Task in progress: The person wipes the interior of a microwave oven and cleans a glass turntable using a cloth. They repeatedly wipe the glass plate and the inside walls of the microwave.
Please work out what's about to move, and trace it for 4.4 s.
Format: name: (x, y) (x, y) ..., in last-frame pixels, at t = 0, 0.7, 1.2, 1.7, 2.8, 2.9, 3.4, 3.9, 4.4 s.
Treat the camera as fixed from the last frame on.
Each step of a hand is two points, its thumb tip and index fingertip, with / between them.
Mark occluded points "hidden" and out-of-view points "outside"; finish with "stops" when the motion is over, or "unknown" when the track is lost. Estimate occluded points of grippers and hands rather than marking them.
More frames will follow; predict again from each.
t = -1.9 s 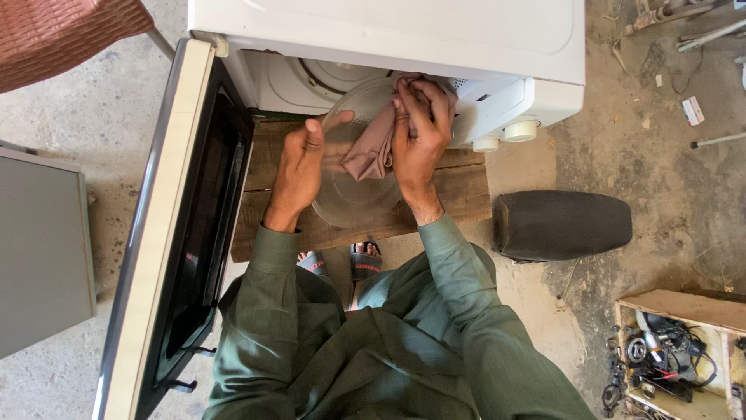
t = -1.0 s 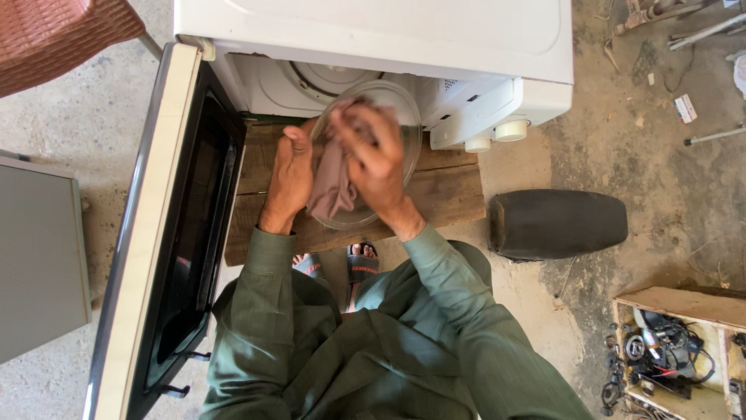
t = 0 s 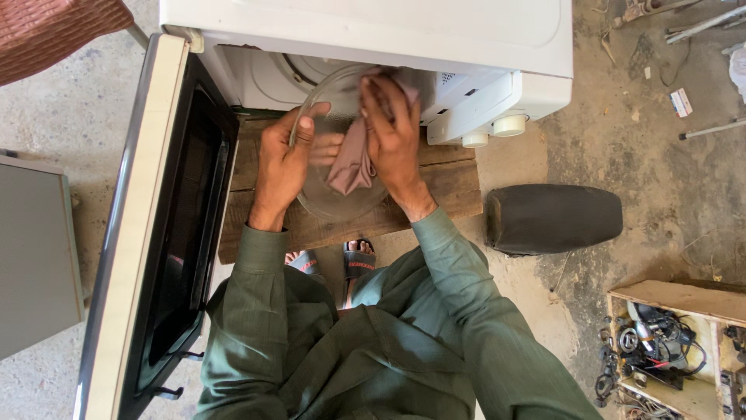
dusty pink cloth: (360, 146) (336, 214) (313, 203) (314, 213) (315, 148) (313, 153) (337, 155) (357, 148) (358, 139)
left hand: (307, 118)/(327, 109) (294, 110)/(320, 106) (283, 106)/(318, 106) (235, 114)/(316, 109) (255, 112)/(298, 98) (258, 114)/(295, 99) (301, 111)/(313, 107) (297, 110)/(313, 106) (303, 112)/(317, 107)
right hand: (361, 111)/(360, 82) (357, 223)/(378, 175) (316, 181)/(317, 160) (316, 206)/(298, 197) (317, 128)/(304, 97) (307, 134)/(298, 99) (352, 109)/(377, 70) (386, 108)/(386, 89) (385, 93)/(383, 75)

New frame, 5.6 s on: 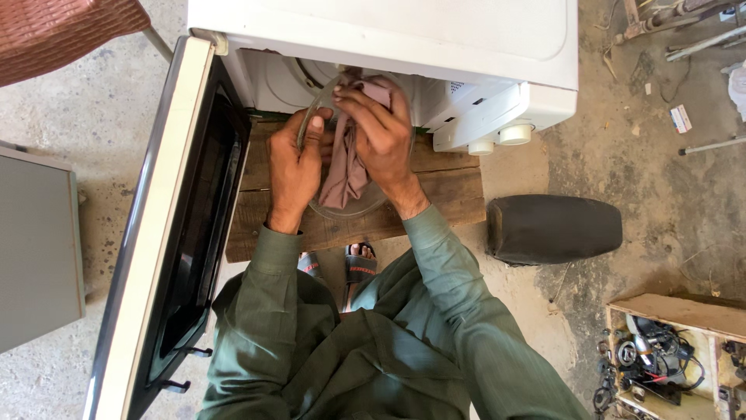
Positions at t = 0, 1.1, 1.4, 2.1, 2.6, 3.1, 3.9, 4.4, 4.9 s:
dusty pink cloth: (351, 149) (346, 149) (351, 146) (344, 160) (361, 155) (379, 199) (383, 190) (410, 197) (389, 202)
right hand: (357, 106)/(342, 100) (339, 115)/(340, 101) (362, 98)/(365, 72) (343, 104)/(333, 92) (360, 95)/(366, 59) (392, 152)/(408, 122) (387, 152)/(396, 103) (397, 152)/(410, 119) (396, 140)/(385, 108)

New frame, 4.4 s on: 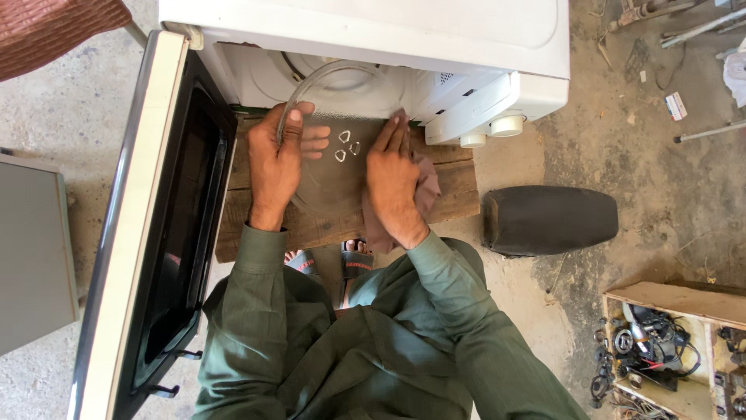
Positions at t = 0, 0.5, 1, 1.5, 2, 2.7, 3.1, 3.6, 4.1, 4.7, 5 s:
round glass turntable plate: (344, 142) (341, 140) (340, 140) (333, 136) (330, 137) (338, 137) (341, 138) (341, 136) (334, 120) (339, 121) (343, 125)
dusty pink cloth: (402, 192) (380, 198) (382, 199) (360, 115) (303, 118) (359, 167) (378, 159) (419, 138) (377, 172) (404, 136) (413, 122)
left hand: (297, 107)/(311, 106) (292, 106)/(308, 105) (292, 106)/(310, 106) (287, 105)/(308, 104) (248, 118)/(296, 136) (278, 101)/(303, 107) (278, 105)/(305, 110) (251, 102)/(287, 106) (243, 106)/(277, 100) (261, 100)/(298, 113) (280, 106)/(302, 111)
right hand: (388, 147)/(400, 113) (386, 134)/(375, 102) (400, 184)/(387, 156) (352, 145)/(374, 101) (291, 160)/(284, 132) (343, 204)/(370, 152) (369, 174)/(412, 128) (414, 138)/(411, 130) (374, 167)/(371, 155) (401, 132)/(387, 126) (412, 123)/(395, 106)

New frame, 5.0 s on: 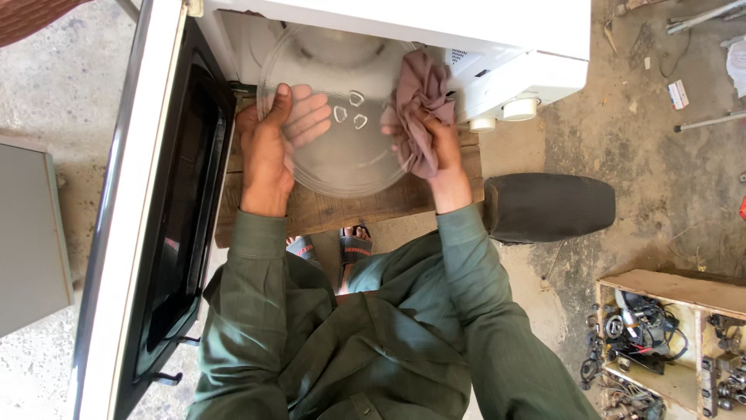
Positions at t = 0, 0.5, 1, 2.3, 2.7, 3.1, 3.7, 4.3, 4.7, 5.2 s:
round glass turntable plate: (346, 108) (329, 90) (345, 106) (340, 98) (324, 81) (345, 104) (323, 84) (344, 105) (332, 90) (341, 101)
dusty pink cloth: (418, 107) (369, 142) (413, 120) (419, 100) (367, 132) (412, 116) (367, 133) (418, 106) (381, 134) (407, 118)
left hand: (282, 86)/(304, 92) (266, 94)/(284, 88) (283, 86)/(298, 86) (284, 86)/(300, 86) (272, 96)/(286, 88) (276, 80)/(304, 83) (266, 93)/(280, 81) (289, 87)/(304, 89) (278, 92)/(287, 84) (279, 83)/(294, 79)
right hand: (417, 108)/(399, 90) (369, 141)/(355, 119) (409, 118)/(403, 91) (413, 102)/(395, 87) (362, 134)/(346, 120) (408, 127)/(404, 91) (364, 136)/(355, 118) (410, 108)/(403, 88) (378, 134)/(368, 120) (401, 129)/(391, 98)

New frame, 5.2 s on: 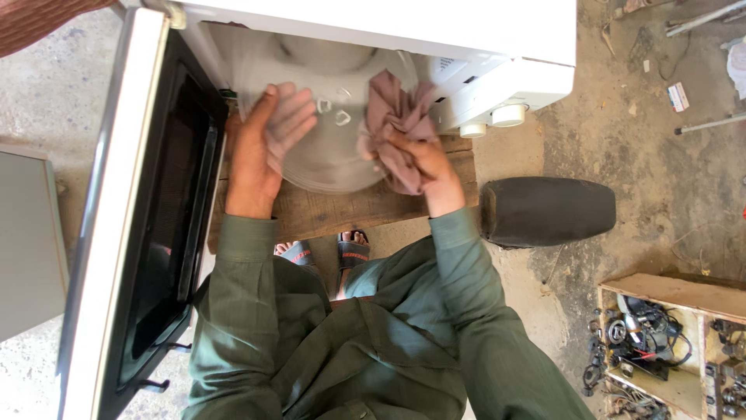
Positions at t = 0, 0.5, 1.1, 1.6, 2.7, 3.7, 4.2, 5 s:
round glass turntable plate: (333, 107) (322, 90) (341, 122) (319, 92) (318, 91) (333, 101) (318, 86) (335, 112)
dusty pink cloth: (400, 124) (364, 139) (406, 134) (372, 130) (362, 140) (402, 121) (336, 214) (303, 154)
left hand: (270, 91)/(287, 87) (274, 105)/(284, 90) (269, 90)/(298, 98) (238, 96)/(269, 87) (239, 106)/(273, 91) (253, 94)/(291, 88) (238, 93)/(274, 78) (238, 91)/(303, 93)
right hand: (393, 134)/(384, 104) (361, 144)/(356, 128) (406, 142)/(399, 108) (369, 134)/(354, 120) (357, 142)/(342, 130) (402, 122)/(391, 112) (343, 217)/(336, 203) (310, 183)/(305, 165)

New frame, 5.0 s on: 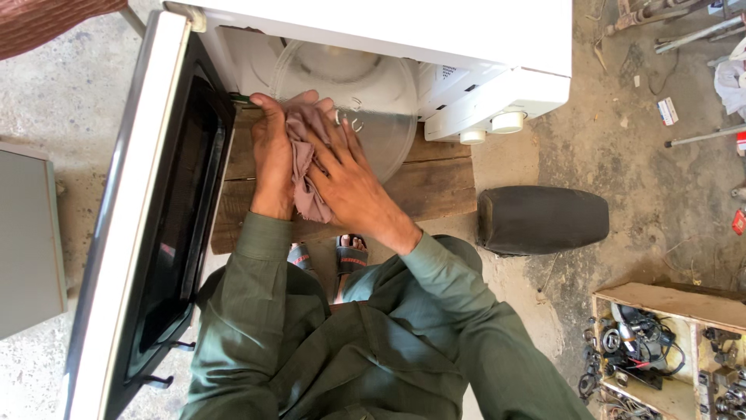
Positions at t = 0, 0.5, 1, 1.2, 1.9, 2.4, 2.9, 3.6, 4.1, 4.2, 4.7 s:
round glass turntable plate: (344, 117) (343, 126) (339, 124) (336, 123) (335, 118) (341, 116) (337, 139) (333, 114) (350, 153) (350, 148) (339, 126)
dusty pink cloth: (311, 157) (308, 88) (380, 71) (385, 74) (389, 119) (408, 140) (417, 122) (381, 176) (429, 141) (431, 134) (407, 151)
left hand: (252, 96)/(313, 98) (273, 99)/(315, 106) (267, 96)/(303, 100) (260, 97)/(296, 98) (258, 98)/(291, 95) (277, 99)/(305, 104) (282, 105)/(301, 115) (269, 100)/(293, 102) (298, 114)/(318, 121) (293, 109)/(314, 118) (275, 99)/(293, 101)
right hand: (317, 186)/(313, 169) (308, 108)/(303, 48) (378, 78)/(389, 58) (381, 85)/(399, 57) (374, 154)/(413, 115) (400, 140)/(394, 131) (406, 123)/(397, 116) (378, 166)/(376, 153) (418, 147)/(407, 135) (421, 140)/(413, 127) (400, 150)/(391, 137)

